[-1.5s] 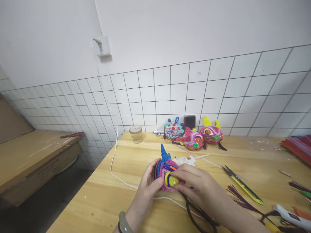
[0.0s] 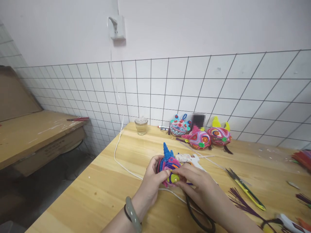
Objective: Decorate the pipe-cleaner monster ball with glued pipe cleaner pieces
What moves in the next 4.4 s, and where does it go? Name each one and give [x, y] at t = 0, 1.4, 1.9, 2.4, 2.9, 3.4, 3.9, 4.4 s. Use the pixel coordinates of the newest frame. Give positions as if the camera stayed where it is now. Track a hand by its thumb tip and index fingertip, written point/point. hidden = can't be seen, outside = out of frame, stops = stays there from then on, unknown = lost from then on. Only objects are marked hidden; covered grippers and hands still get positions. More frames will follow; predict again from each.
multicolored pipe-cleaner monster ball with blue ears: [169, 171] [172, 169] [172, 169] [174, 170] [174, 169] [174, 169] [177, 172] [176, 170]
left hand: [171, 169]/[166, 158] [177, 174]/[171, 155] [176, 175]/[169, 155] [174, 169]/[173, 156] [177, 177]/[172, 156] [176, 176]/[172, 157] [174, 172]/[173, 160] [177, 177]/[170, 156]
right hand: [176, 181]/[170, 175] [181, 177]/[174, 169] [182, 178]/[177, 166] [182, 179]/[175, 172] [182, 179]/[175, 169] [184, 178]/[175, 167] [192, 172]/[177, 169] [190, 170]/[177, 161]

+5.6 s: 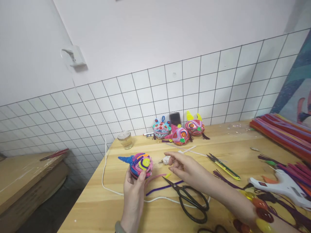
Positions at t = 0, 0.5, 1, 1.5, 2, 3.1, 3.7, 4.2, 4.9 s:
multicolored pipe-cleaner monster ball with blue ears: [141, 166] [139, 165] [120, 162] [130, 163] [138, 164] [131, 163] [120, 162] [128, 162] [132, 164]
dark purple pipe cleaner: [164, 187] [164, 187] [164, 187] [164, 187] [164, 187] [164, 187] [164, 187] [164, 187] [149, 195]
left hand: [144, 169]/[141, 161] [143, 167]/[137, 160] [123, 162]/[118, 156] [132, 164]/[126, 158] [140, 167]/[135, 159] [128, 165]/[126, 159] [110, 163]/[121, 155] [124, 163]/[126, 158] [130, 165]/[130, 159]
right hand: [171, 167]/[164, 156] [173, 155]/[172, 159] [188, 140]/[198, 156] [174, 171]/[172, 176] [176, 173]/[174, 180] [147, 181]/[149, 184] [174, 160]/[172, 162] [155, 181]/[156, 187] [160, 182]/[160, 187]

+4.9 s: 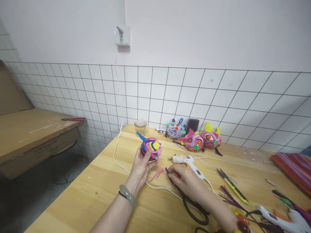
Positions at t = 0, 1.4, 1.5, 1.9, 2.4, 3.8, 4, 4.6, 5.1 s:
multicolored pipe-cleaner monster ball with blue ears: [151, 150] [156, 152] [157, 153] [160, 156] [152, 150] [161, 155] [159, 155] [156, 154] [156, 155]
small white glue gun with glue-stained nozzle: [189, 162] [189, 162] [189, 162] [189, 162] [189, 162] [191, 159] [206, 148] [192, 164] [190, 164]
dark purple pipe cleaner: [171, 179] [171, 203] stops
left hand: [151, 149]/[149, 145] [148, 153]/[156, 150] [148, 154]/[157, 149] [151, 155]/[158, 148] [144, 150]/[150, 144] [161, 160]/[157, 147] [163, 159]/[154, 147] [161, 159]/[150, 145] [161, 160]/[150, 145]
right hand: [171, 174]/[169, 178] [195, 201]/[185, 196] [197, 202]/[185, 195] [195, 201]/[183, 192] [195, 201]/[185, 193] [193, 170]/[196, 174] [202, 162]/[205, 166] [189, 176]/[184, 174] [189, 175]/[185, 178]

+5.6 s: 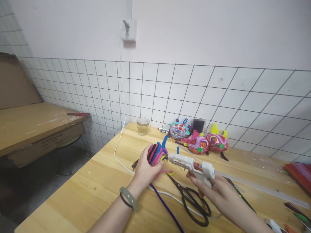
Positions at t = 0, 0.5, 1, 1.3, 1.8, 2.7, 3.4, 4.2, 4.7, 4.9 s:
right hand: [191, 178]/[190, 185] [191, 180]/[189, 185] [192, 180]/[188, 183] [192, 179]/[188, 181] [192, 178]/[189, 181] [191, 179]/[188, 184] [190, 178]/[187, 180] [190, 180]/[187, 182] [191, 179]/[188, 182] [191, 178]/[189, 183]

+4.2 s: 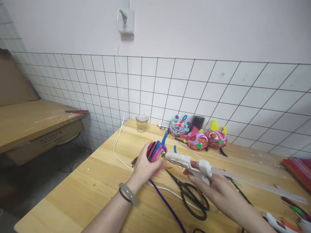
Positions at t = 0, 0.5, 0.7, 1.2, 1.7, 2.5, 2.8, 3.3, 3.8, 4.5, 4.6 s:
multicolored pipe-cleaner monster ball with blue ears: [156, 152] [156, 153] [156, 153] [157, 152] [157, 152] [157, 152] [157, 152] [156, 152] [146, 145] [151, 147] [153, 149]
small white glue gun with glue-stained nozzle: [191, 164] [192, 164] [192, 164] [192, 163] [193, 162] [193, 163] [192, 163] [202, 160] [197, 163] [201, 162] [201, 162]
dark purple pipe cleaner: [169, 205] [169, 205] [169, 205] [169, 205] [169, 205] [169, 205] [169, 205] [169, 205] [169, 205] [159, 193] [165, 191]
left hand: [162, 158]/[153, 142] [162, 158]/[153, 142] [162, 158]/[153, 142] [162, 158]/[154, 142] [163, 158]/[154, 142] [163, 158]/[153, 142] [163, 158]/[153, 142] [161, 157]/[152, 142] [150, 144]/[136, 137] [154, 147]/[145, 140] [156, 149]/[148, 141]
right hand: [189, 176]/[186, 178] [190, 175]/[187, 177] [190, 174]/[188, 178] [190, 174]/[188, 179] [190, 174]/[188, 178] [191, 175]/[187, 178] [190, 175]/[187, 179] [198, 174]/[205, 192] [193, 165]/[199, 173] [166, 195]/[161, 199] [171, 193]/[167, 200]

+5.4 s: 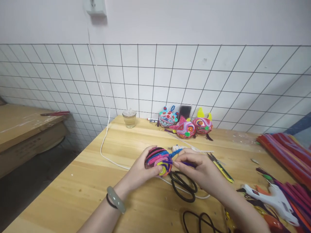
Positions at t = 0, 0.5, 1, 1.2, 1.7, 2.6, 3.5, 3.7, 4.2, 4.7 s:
multicolored pipe-cleaner monster ball with blue ears: [159, 162] [161, 164] [161, 165] [161, 165] [161, 165] [162, 167] [165, 166] [165, 166] [166, 167] [170, 170]
left hand: [163, 167]/[160, 147] [165, 172]/[162, 150] [165, 171]/[163, 151] [165, 170]/[163, 152] [165, 169]/[162, 153] [167, 172]/[160, 156] [165, 167]/[161, 155] [166, 168]/[161, 155] [167, 170]/[161, 156] [170, 172]/[164, 154]
right hand: [173, 162]/[173, 168] [173, 166]/[175, 174] [173, 168]/[175, 174] [174, 168]/[174, 174] [172, 166]/[175, 172] [173, 168]/[176, 173] [174, 165]/[180, 172] stops

